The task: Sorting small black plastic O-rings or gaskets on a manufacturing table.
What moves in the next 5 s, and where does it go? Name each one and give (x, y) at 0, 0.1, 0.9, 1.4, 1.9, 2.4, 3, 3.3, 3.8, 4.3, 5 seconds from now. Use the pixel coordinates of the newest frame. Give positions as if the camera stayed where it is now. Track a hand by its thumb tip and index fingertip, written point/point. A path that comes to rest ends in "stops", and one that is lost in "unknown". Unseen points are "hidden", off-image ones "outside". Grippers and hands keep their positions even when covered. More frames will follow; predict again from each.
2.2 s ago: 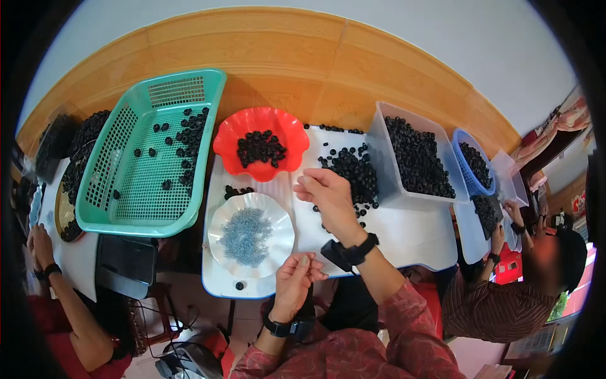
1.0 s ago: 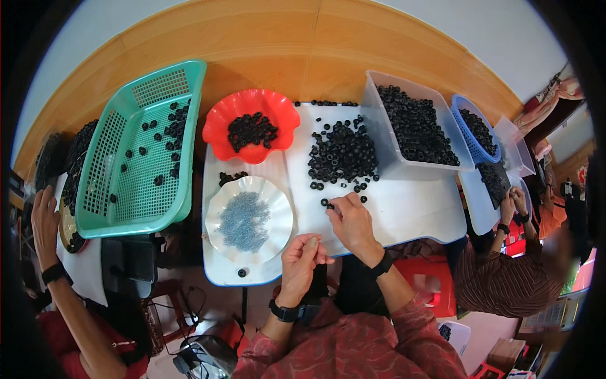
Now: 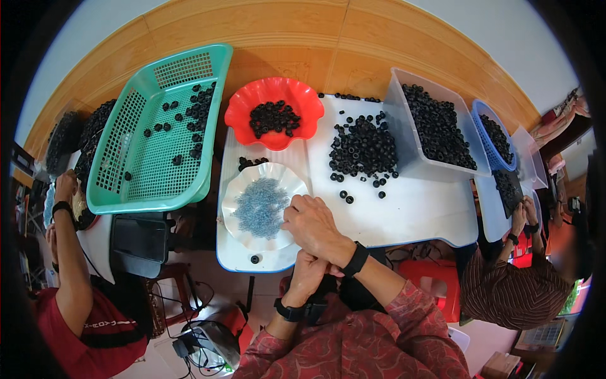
thin metal pin: hidden hidden hidden hidden hidden hidden (344, 241) (347, 241) (349, 243) (351, 244) (355, 234)
left hand: (329, 255)/(336, 252) (329, 255)/(337, 253) (328, 256)/(338, 255) (329, 250)/(335, 251) (320, 243)/(325, 236) (331, 243)/(334, 236) (342, 247)/(340, 238) (344, 247)/(343, 239) (346, 248)/(345, 241) (348, 251)/(348, 244) (347, 239)/(347, 233)
right hand: (288, 223)/(290, 220) (291, 223)/(294, 221) (287, 227)/(287, 222) (301, 225)/(301, 221) (333, 234)/(336, 230) (343, 239)/(348, 224) (351, 240)/(358, 220) (353, 240)/(363, 217) (357, 246)/(363, 224) (360, 246)/(364, 225) (364, 239)/(371, 222)

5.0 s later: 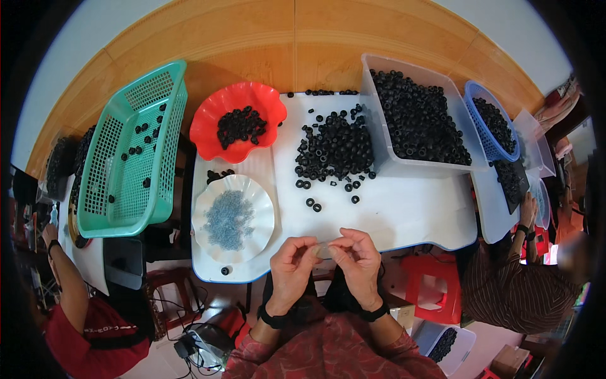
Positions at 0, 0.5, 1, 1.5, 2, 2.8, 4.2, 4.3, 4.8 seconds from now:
black plastic ring: (317, 208) (317, 208) (317, 208) (318, 218) (314, 234) (313, 241) (319, 247) stops
left hand: (316, 250)/(316, 244) (320, 219)/(317, 206) (322, 215)/(316, 204) (322, 224)/(317, 213) (313, 238)/(314, 226) (305, 243)/(311, 231) (312, 246)/(320, 238) stops
right hand: (334, 249)/(342, 231) (341, 239)/(350, 226) (338, 240)/(347, 226) (338, 240)/(346, 226) (338, 240)/(347, 226) (339, 244)/(350, 229) (329, 244)/(331, 228) stops

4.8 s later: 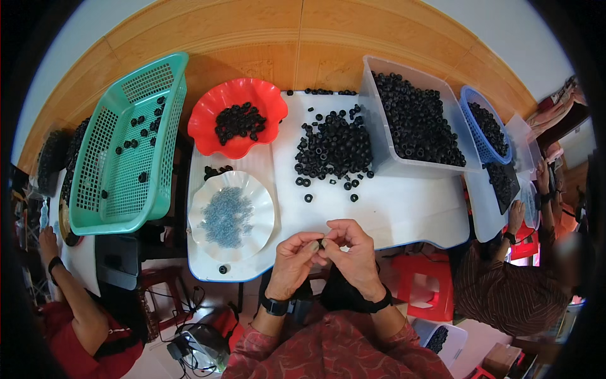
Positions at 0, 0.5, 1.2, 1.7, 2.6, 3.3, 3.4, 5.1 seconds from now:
small black plastic sleeve: (332, 182) (332, 181) (330, 211) (329, 232) (329, 238) stops
right hand: (326, 242)/(329, 225) (339, 192)/(336, 183) (332, 214)/(332, 205) (333, 236)/(327, 224) (331, 243)/(327, 234) stops

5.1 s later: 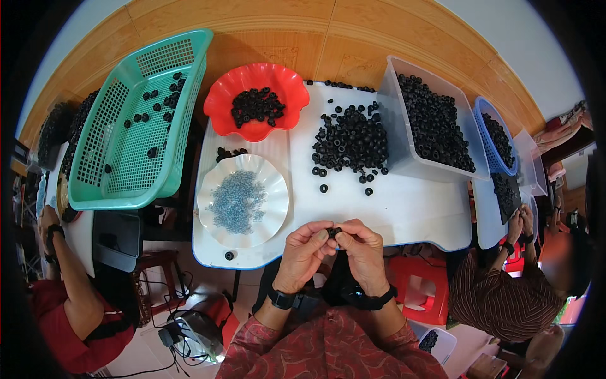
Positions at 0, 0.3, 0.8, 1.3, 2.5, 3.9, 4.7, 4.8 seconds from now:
black plastic ring: (331, 233) (333, 232) (334, 234) (336, 233) (349, 246) (326, 236) stops
left hand: (321, 233)/(329, 224) (324, 234)/(330, 223) (326, 235)/(331, 225) (327, 234)/(332, 226) (339, 236)/(340, 227) (324, 236)/(329, 227) stops
right hand: (339, 236)/(338, 227) (339, 236)/(340, 226) (339, 238)/(340, 228) (340, 237)/(342, 228) (342, 243)/(347, 236) (309, 240)/(326, 223) (309, 243)/(331, 220) (313, 243)/(333, 218)

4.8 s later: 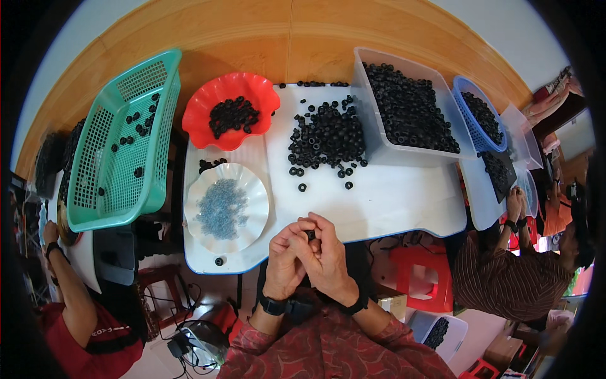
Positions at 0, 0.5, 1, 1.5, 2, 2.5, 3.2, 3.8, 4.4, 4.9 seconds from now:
black plastic ring: (310, 235) (315, 241) (319, 247) (324, 254) (325, 256) (322, 257) (324, 254) (321, 250) (325, 249) (295, 210)
left hand: (301, 238)/(310, 225) (311, 241)/(315, 226) (315, 249)/(316, 236) (312, 257)/(322, 242) (311, 257)/(321, 242) (308, 257)/(316, 246) (322, 270)/(314, 235) (329, 264)/(326, 231) (335, 269)/(330, 226) (312, 238)/(310, 218)
right hand: (295, 242)/(312, 215) (321, 246)/(319, 227) (326, 254)/(324, 237) (324, 266)/(331, 248) (328, 265)/(336, 248) (320, 269)/(328, 246) (322, 262)/(325, 245) (322, 255)/(323, 239) (322, 258)/(324, 238) (315, 242)/(314, 224)

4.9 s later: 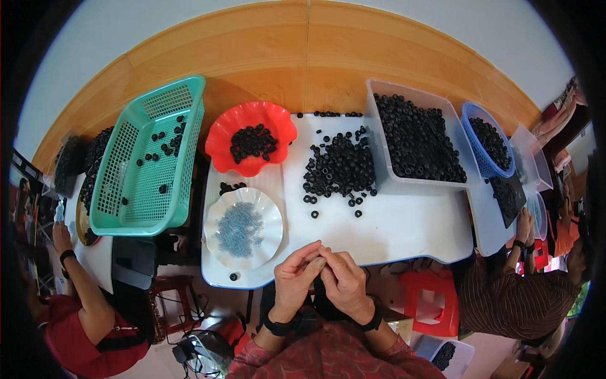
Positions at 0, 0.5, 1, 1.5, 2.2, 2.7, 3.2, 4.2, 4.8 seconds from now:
black plastic ring: (307, 235) (286, 203) hidden hidden hidden hidden hidden hidden hidden
black plastic ring: (358, 213) (358, 213) (358, 213) (358, 213) (325, 243) (308, 251) hidden hidden hidden
left hand: (321, 261)/(320, 243) (278, 202)/(284, 195) (254, 177)/(251, 167) (305, 234)/(310, 228) (320, 246)/(323, 236) (308, 254)/(310, 243) (303, 265)/(308, 261) stops
right hand: (323, 265)/(323, 249) (328, 256)/(329, 241) (332, 252)/(333, 239) (362, 227)/(366, 213) (329, 247)/(330, 238) (318, 253)/(313, 242) (279, 239)/(274, 233) (269, 243)/(269, 242) (265, 241)/(263, 234)

